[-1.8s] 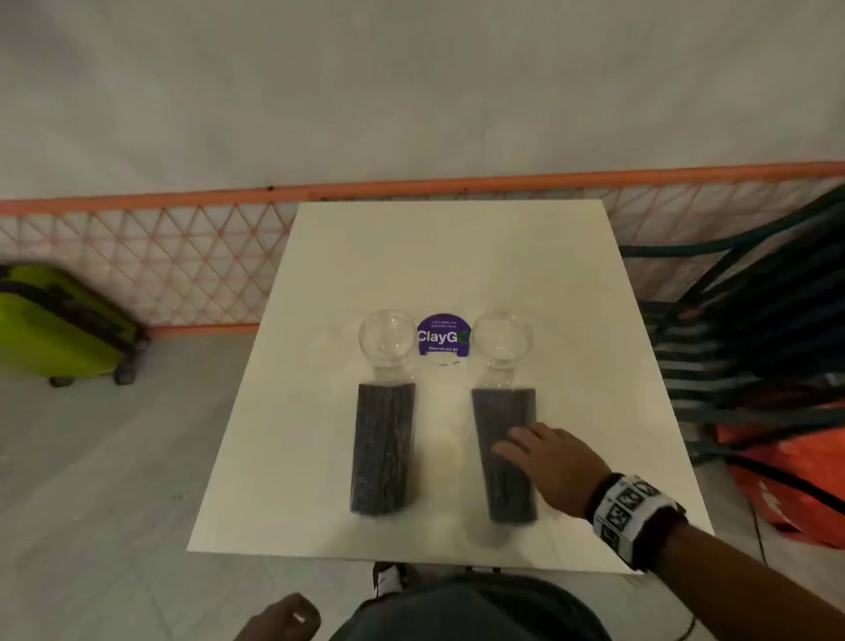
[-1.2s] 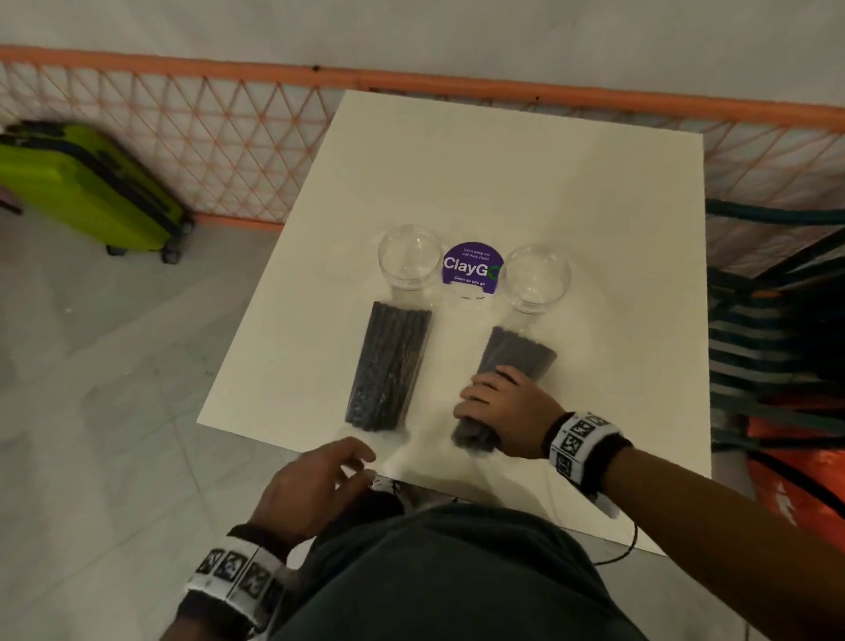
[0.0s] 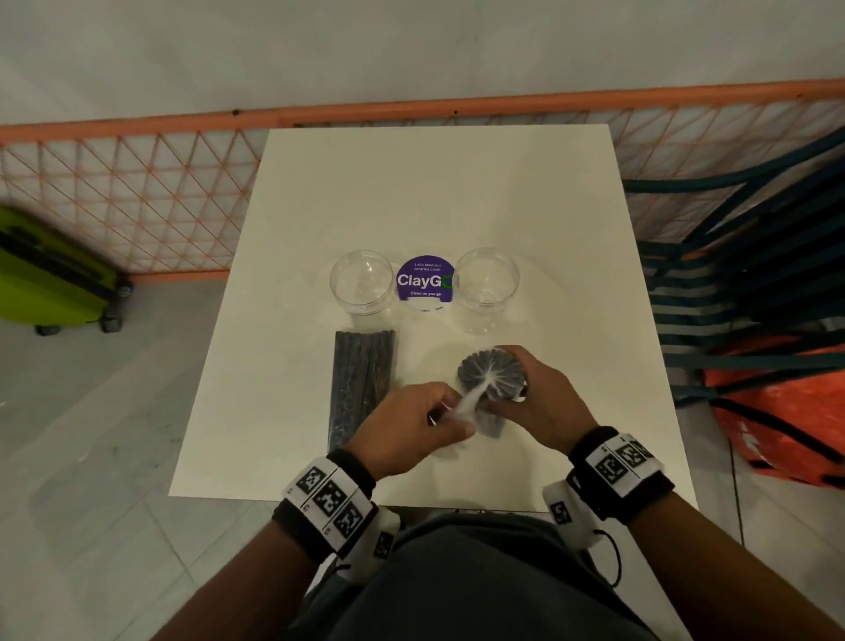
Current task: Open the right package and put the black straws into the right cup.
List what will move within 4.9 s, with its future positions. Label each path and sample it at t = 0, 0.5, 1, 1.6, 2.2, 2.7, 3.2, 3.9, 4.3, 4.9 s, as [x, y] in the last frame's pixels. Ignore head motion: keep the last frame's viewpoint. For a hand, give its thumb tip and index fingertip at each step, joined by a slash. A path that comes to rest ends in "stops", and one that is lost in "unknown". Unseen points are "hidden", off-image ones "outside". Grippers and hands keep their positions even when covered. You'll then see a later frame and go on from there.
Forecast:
bundle of thin black straws: [490, 382] [491, 385] [476, 397] [480, 392] [489, 392] [483, 390] [483, 385] [478, 390] [482, 383] [490, 370]
left hand: [475, 424]/[465, 413] [468, 361]/[483, 344] [467, 365]/[491, 335] [473, 413]/[466, 372] [493, 410]/[473, 353] [493, 413]/[471, 352] [488, 402]/[471, 362] [479, 414]/[470, 376] [489, 401]/[481, 362] [491, 430]/[483, 380]
right hand: [478, 401]/[488, 357] [554, 365]/[543, 335] [469, 419]/[483, 363] [471, 410]/[482, 367] [482, 411]/[496, 368] [483, 410]/[488, 377] [489, 410]/[490, 376] [472, 414]/[478, 354] [478, 405]/[481, 376] [477, 400]/[479, 383]

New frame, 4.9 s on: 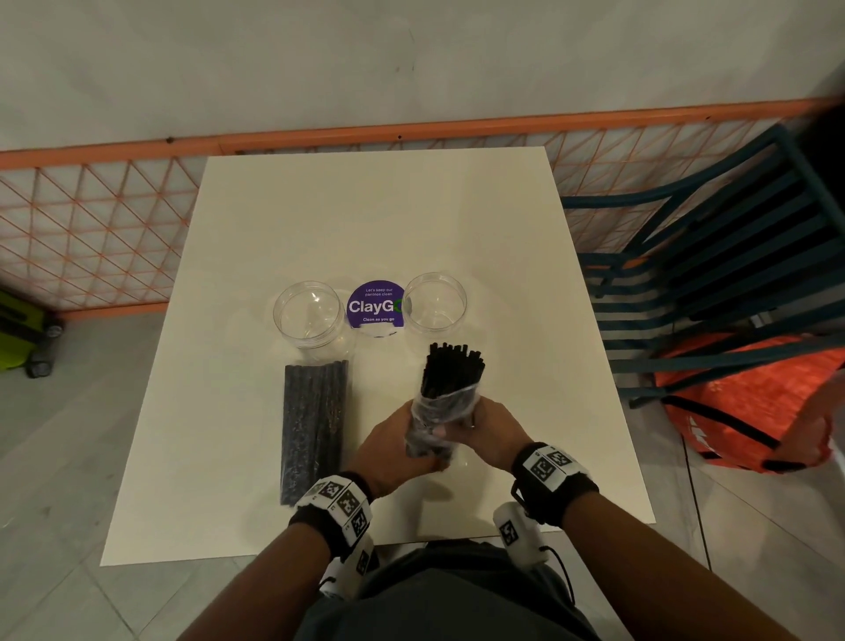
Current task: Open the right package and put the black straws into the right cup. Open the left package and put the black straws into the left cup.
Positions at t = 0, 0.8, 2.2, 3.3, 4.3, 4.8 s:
bundle of thin black straws: [444, 397] [402, 387] [463, 227] [441, 293] stops
clear plastic straw bag: [440, 418] [404, 369] [473, 195] [636, 194] [494, 380] [494, 380]
left hand: [448, 458]/[437, 407] [411, 437]/[413, 401] [376, 420]/[371, 410] [304, 533]/[298, 527] [287, 509]/[280, 501] [308, 497]/[268, 449]
right hand: [432, 429]/[435, 410] [422, 411]/[426, 360] [427, 232]/[458, 209] [542, 193]/[578, 190] [506, 398]/[530, 390] [419, 457]/[427, 446]

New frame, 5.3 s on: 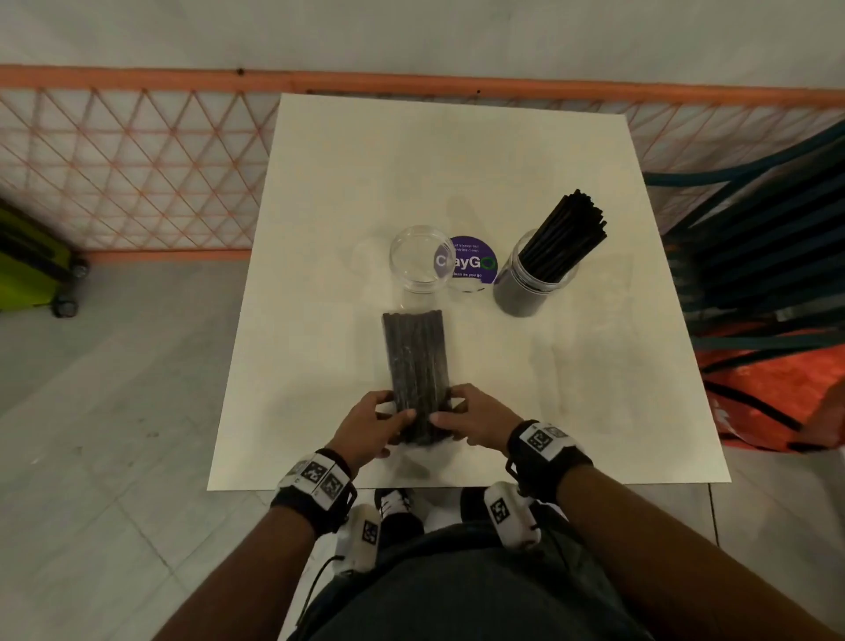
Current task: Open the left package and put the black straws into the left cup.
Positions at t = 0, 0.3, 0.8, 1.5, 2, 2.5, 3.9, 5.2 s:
bundle of thick black straws: [419, 375] [423, 356] [455, 328] [474, 320] [455, 339] [451, 340] [465, 347] [454, 347]
clear plastic straw bag: [419, 375] [423, 356] [451, 334] [465, 311] [454, 320] [459, 317] [446, 351] [451, 352]
left hand: [414, 408]/[399, 396] [396, 360]/[391, 347] [441, 347]/[445, 326] [473, 292]/[477, 265] [493, 291]/[499, 261] [452, 362]/[441, 286] [460, 363]/[441, 341] [457, 375]/[436, 344]
right hand: [429, 417]/[444, 394] [433, 392]/[444, 344] [449, 355]/[463, 307] [476, 354]/[485, 292] [438, 372]/[450, 308] [457, 359]/[458, 320] [455, 384]/[469, 302] [455, 375]/[457, 325]

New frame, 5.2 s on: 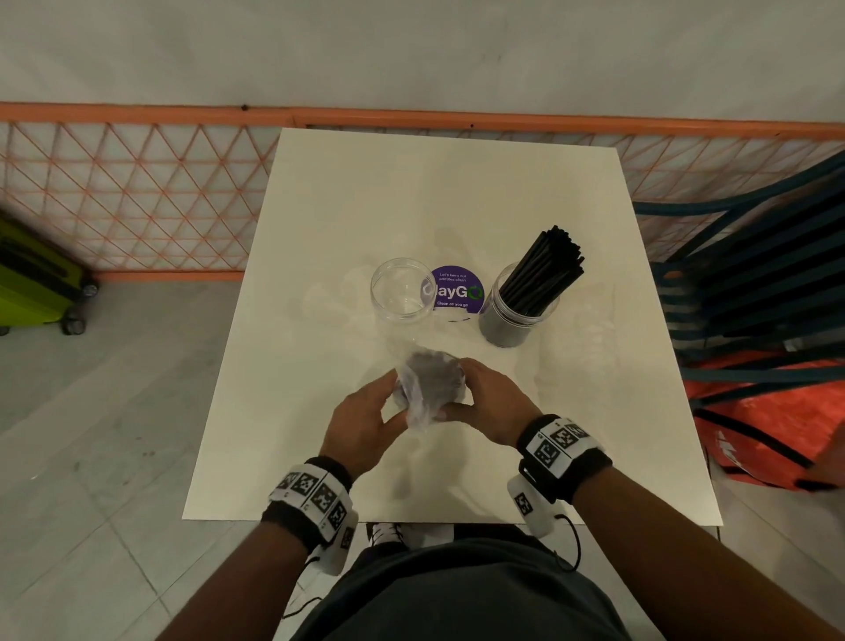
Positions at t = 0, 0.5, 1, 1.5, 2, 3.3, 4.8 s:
bundle of thick black straws: [430, 381] [425, 380] [424, 378] [437, 368] [417, 338] [428, 194] [410, 279]
clear plastic straw bag: [428, 386] [428, 383] [426, 396] [428, 393] [410, 362] [417, 155] [499, 129]
left hand: [427, 411]/[413, 378] [429, 405]/[411, 364] [420, 412]/[408, 377] [442, 422]/[426, 380] [427, 411]/[407, 388] [326, 131]/[411, 222] [365, 438]/[360, 433]
right hand: [430, 410]/[435, 358] [432, 408]/[434, 345] [423, 419]/[428, 354] [409, 402]/[427, 361] [385, 369]/[390, 336] [388, 214]/[424, 172] [478, 162]/[496, 154]

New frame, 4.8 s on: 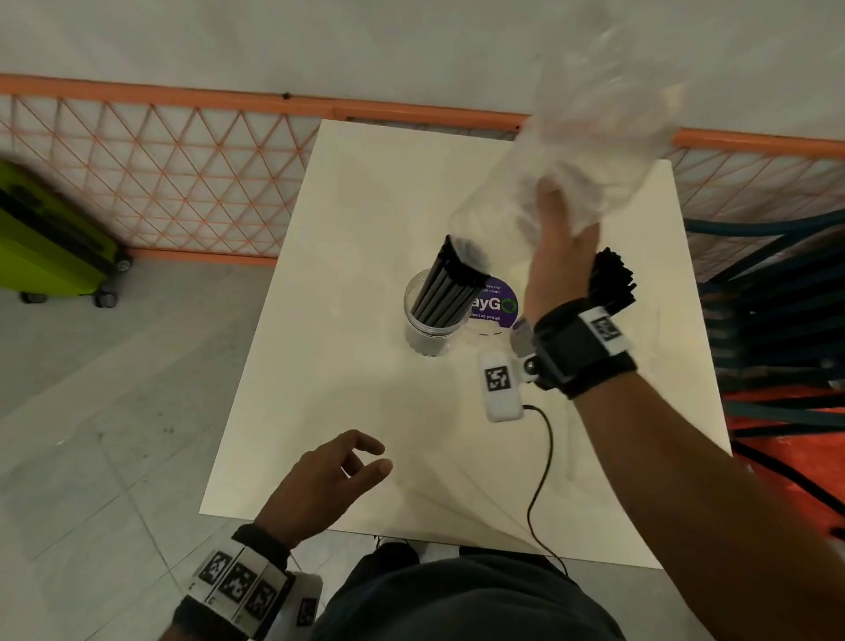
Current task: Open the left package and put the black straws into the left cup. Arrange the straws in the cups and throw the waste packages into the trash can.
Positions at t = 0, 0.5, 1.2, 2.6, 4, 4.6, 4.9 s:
clear plastic straw bag: [574, 152] [719, 320] [607, 435] stops
left hand: [389, 459]/[383, 451] [399, 466]/[392, 460] [445, 403]/[437, 394] [475, 298]/[455, 250] [575, 374]/[548, 320] [611, 324]/[590, 277] [613, 316]/[583, 279]
right hand: [539, 181]/[556, 172] [679, 339]/[659, 354] [635, 383]/[656, 413] [440, 299]/[465, 234] [615, 300]/[618, 280] [605, 296]/[629, 241] [597, 302]/[627, 256]

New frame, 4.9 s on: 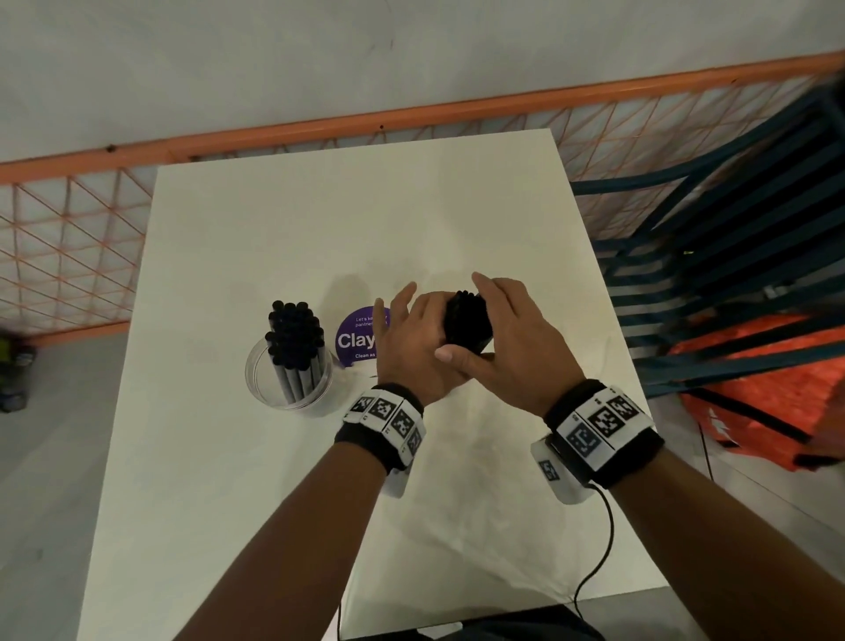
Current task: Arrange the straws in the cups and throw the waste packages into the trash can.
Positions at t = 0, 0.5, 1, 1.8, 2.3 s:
clear plastic straw bag: [495, 489] [495, 489] [495, 489] [495, 489] [560, 495]
left hand: [478, 347]/[450, 302] [472, 350]/[451, 300] [511, 353]/[462, 299] [509, 506]/[467, 430] [547, 563]/[527, 456]
right hand: [442, 345]/[479, 274] [440, 337]/[472, 273] [552, 342]/[572, 301] [571, 411]/[613, 413] [550, 480]/[539, 457]

